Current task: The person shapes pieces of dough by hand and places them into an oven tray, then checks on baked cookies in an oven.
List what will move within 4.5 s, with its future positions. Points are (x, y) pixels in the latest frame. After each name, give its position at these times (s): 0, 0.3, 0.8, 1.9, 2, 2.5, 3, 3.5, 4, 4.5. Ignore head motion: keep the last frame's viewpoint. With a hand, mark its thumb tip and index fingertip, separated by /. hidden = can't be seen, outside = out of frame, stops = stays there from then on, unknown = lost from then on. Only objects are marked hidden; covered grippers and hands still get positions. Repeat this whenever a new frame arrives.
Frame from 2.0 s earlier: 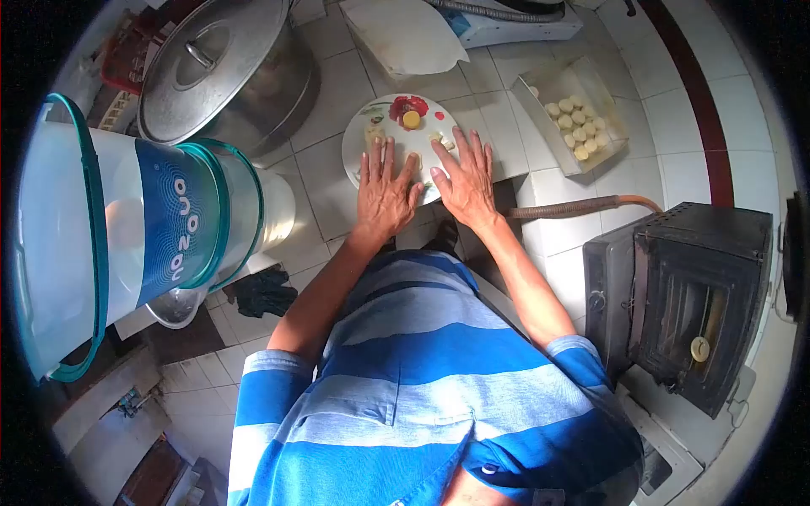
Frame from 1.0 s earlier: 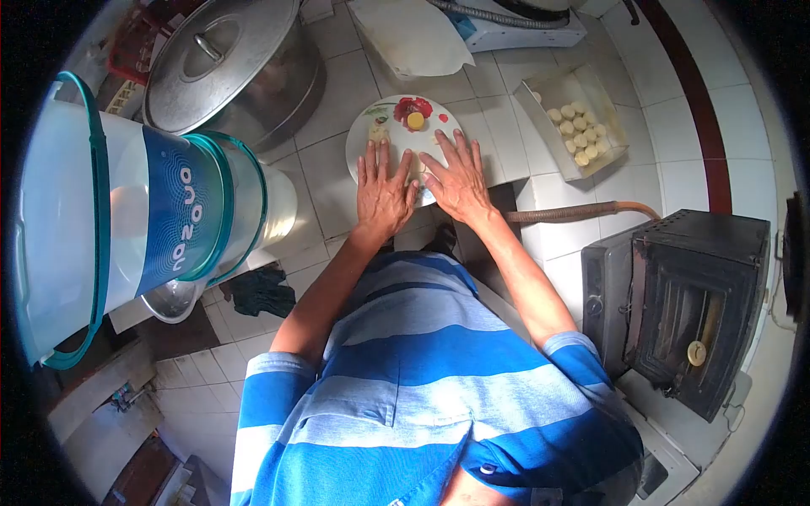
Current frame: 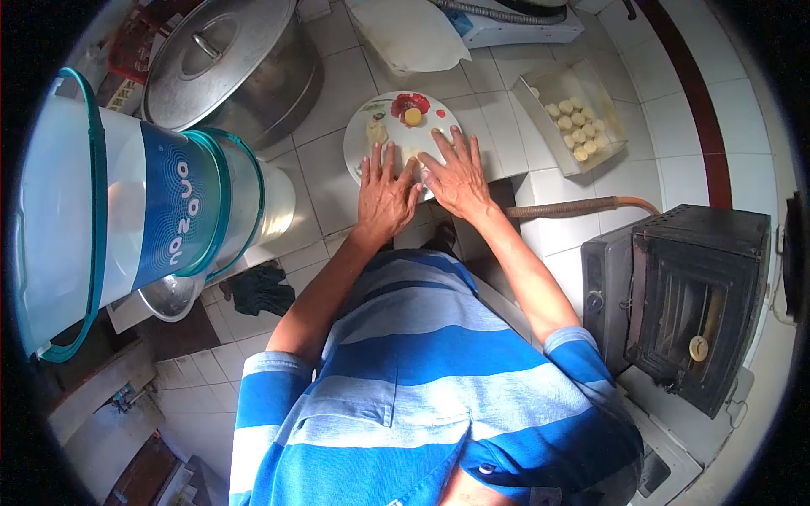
left hand: (418, 185)/(414, 157) (421, 190)/(417, 163) (416, 194)/(409, 167) (408, 178)/(400, 145) (406, 179)/(398, 145) (412, 178)/(406, 146) (423, 188)/(414, 156) (422, 195)/(415, 165) (415, 190)/(408, 163) (414, 184)/(404, 156)

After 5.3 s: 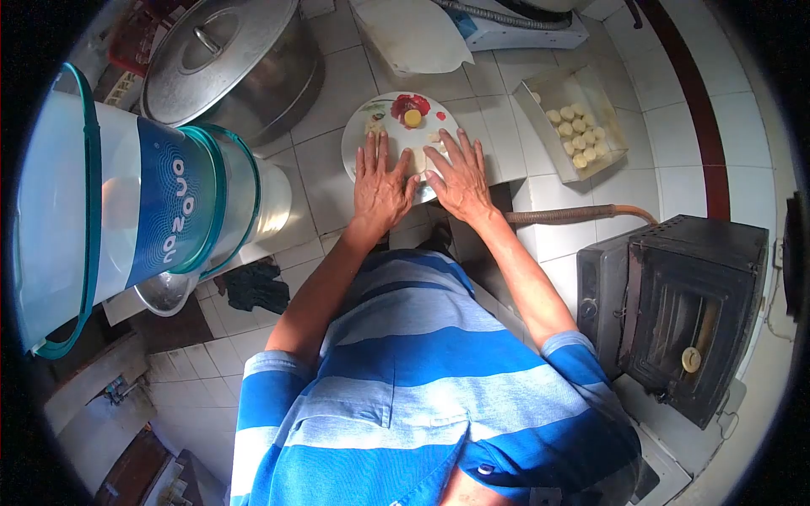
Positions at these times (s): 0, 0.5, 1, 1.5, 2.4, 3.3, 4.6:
yellow filling ball: (413, 118) (413, 118) (413, 118) (413, 118) (411, 118) (414, 161) (415, 160)
left hand: (416, 177)/(407, 148) (416, 178)/(409, 147) (416, 189)/(408, 158) (416, 197)/(408, 169) (395, 182)/(380, 151) (393, 180)/(383, 150) (401, 160)/(401, 152)
right hand: (428, 174)/(427, 149) (428, 170)/(423, 146) (434, 176)/(428, 155) (432, 185)/(428, 162) (404, 128)/(408, 103) (416, 171)/(413, 151) (410, 147)/(409, 143)

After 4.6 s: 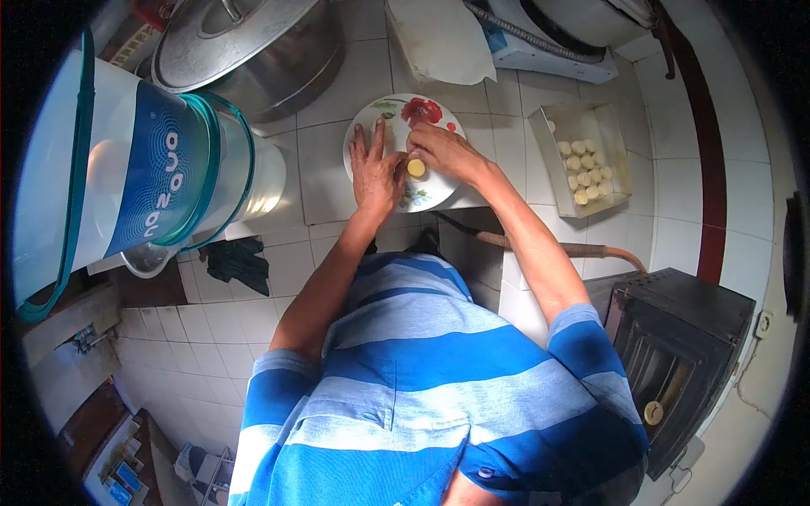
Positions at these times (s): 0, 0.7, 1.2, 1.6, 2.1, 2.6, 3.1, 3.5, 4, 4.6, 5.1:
left hand: (402, 165)/(403, 156) (404, 178)/(409, 163) (398, 173)/(402, 162) (397, 172)/(402, 164) (402, 178)/(399, 152) (414, 181)/(407, 146) (414, 180)/(408, 146) (414, 178)/(408, 147) (415, 171)/(411, 156) (418, 178)/(418, 161) (425, 181)/(424, 162)
right hand: (414, 154)/(413, 149) (427, 179)/(419, 162) (427, 177)/(418, 155) (427, 177)/(418, 153) (429, 177)/(420, 163) (430, 172)/(421, 158) (433, 188)/(420, 164) (435, 189)/(424, 166) (459, 183)/(459, 158) (461, 188)/(462, 164) (462, 192)/(462, 169)

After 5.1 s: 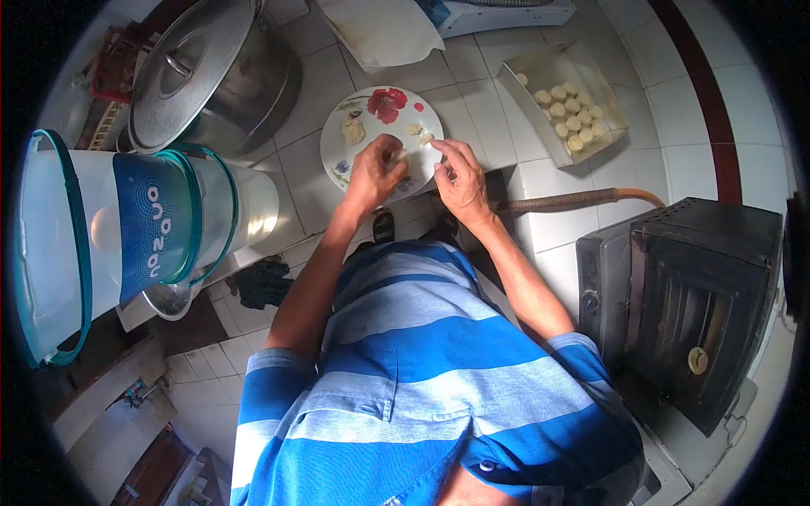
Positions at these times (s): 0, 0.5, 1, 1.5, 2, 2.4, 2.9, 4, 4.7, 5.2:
small pale dough wrapper: (399, 157) (386, 160) (379, 174) (388, 186) (386, 171) (388, 170) (391, 174) (391, 177) (397, 176) (398, 169)
yellow filling ball: hidden (388, 156) (382, 172) (387, 190) (386, 170) (389, 169) (391, 175) (389, 178) (397, 177) (400, 169)
left hand: (403, 166)/(397, 148) (379, 147)/(387, 145) (379, 164)/(386, 160) (381, 175)/(390, 175) (368, 165)/(379, 164) (373, 160)/(383, 154) (377, 167)/(389, 160) (375, 167)/(396, 162) (381, 168)/(395, 160) (383, 164)/(393, 155)
right hand: (440, 166)/(433, 144) (414, 176)/(402, 163) (403, 188)/(391, 181) (392, 184)/(387, 151) (403, 189)/(394, 175) (405, 183)/(393, 176) (396, 175)/(394, 162) (404, 185)/(402, 167) (406, 174)/(406, 138) (399, 180)/(402, 162)

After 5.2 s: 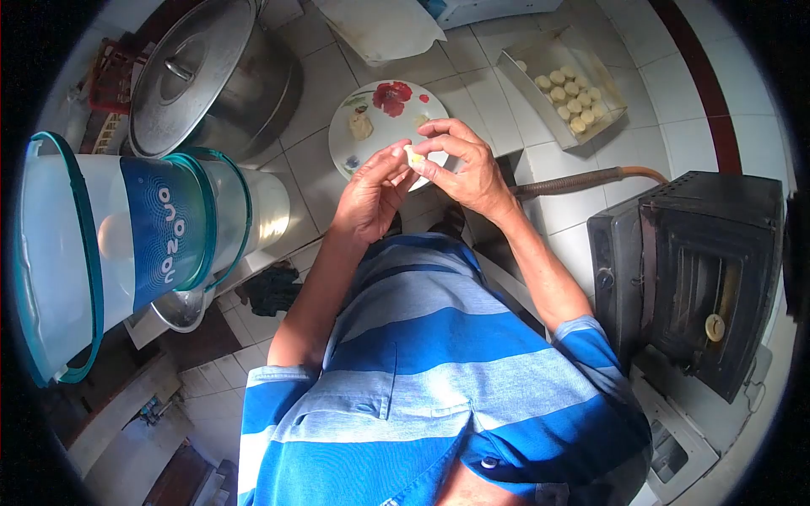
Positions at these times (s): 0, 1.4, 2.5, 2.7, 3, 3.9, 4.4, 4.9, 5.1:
left hand: (398, 152)/(407, 144) (400, 158)/(411, 150) (411, 162)/(420, 156) (407, 160)/(414, 151) (407, 161)/(413, 152) (404, 165)/(408, 152) (396, 161)/(406, 149) (405, 160)/(412, 147) (399, 157)/(401, 140)
right hand: (417, 167)/(418, 149) (428, 169)/(430, 156) (427, 173)/(428, 158) (426, 171)/(430, 156) (424, 169)/(430, 156) (419, 175)/(423, 132) (419, 170)/(421, 147) (422, 154)/(420, 142) (413, 167)/(414, 132)

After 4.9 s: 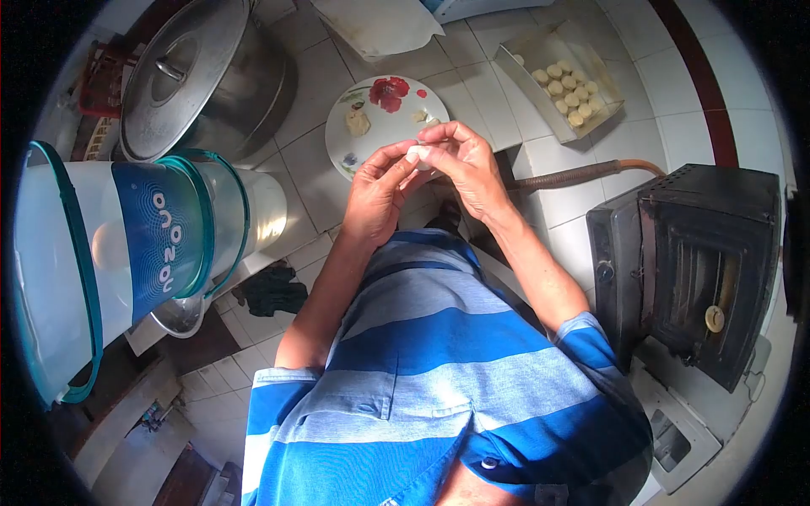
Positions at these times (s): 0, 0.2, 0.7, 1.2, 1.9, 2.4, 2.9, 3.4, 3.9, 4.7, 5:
left hand: (406, 157)/(412, 144) (400, 154)/(402, 137) (394, 156)/(407, 144) (404, 159)/(412, 146) (399, 157)/(408, 147) (390, 154)/(407, 148) (398, 163)/(405, 151) (406, 166)/(407, 150) (400, 166)/(406, 150) (389, 162)/(402, 146) (395, 163)/(394, 145)
right hand: (424, 151)/(421, 139) (415, 165)/(416, 128) (425, 162)/(417, 122) (425, 157)/(420, 124) (415, 183)/(406, 137) (415, 177)/(412, 128) (420, 161)/(417, 129) (420, 162)/(421, 146) (416, 162)/(421, 133) (412, 189)/(414, 143) (410, 186)/(410, 140)

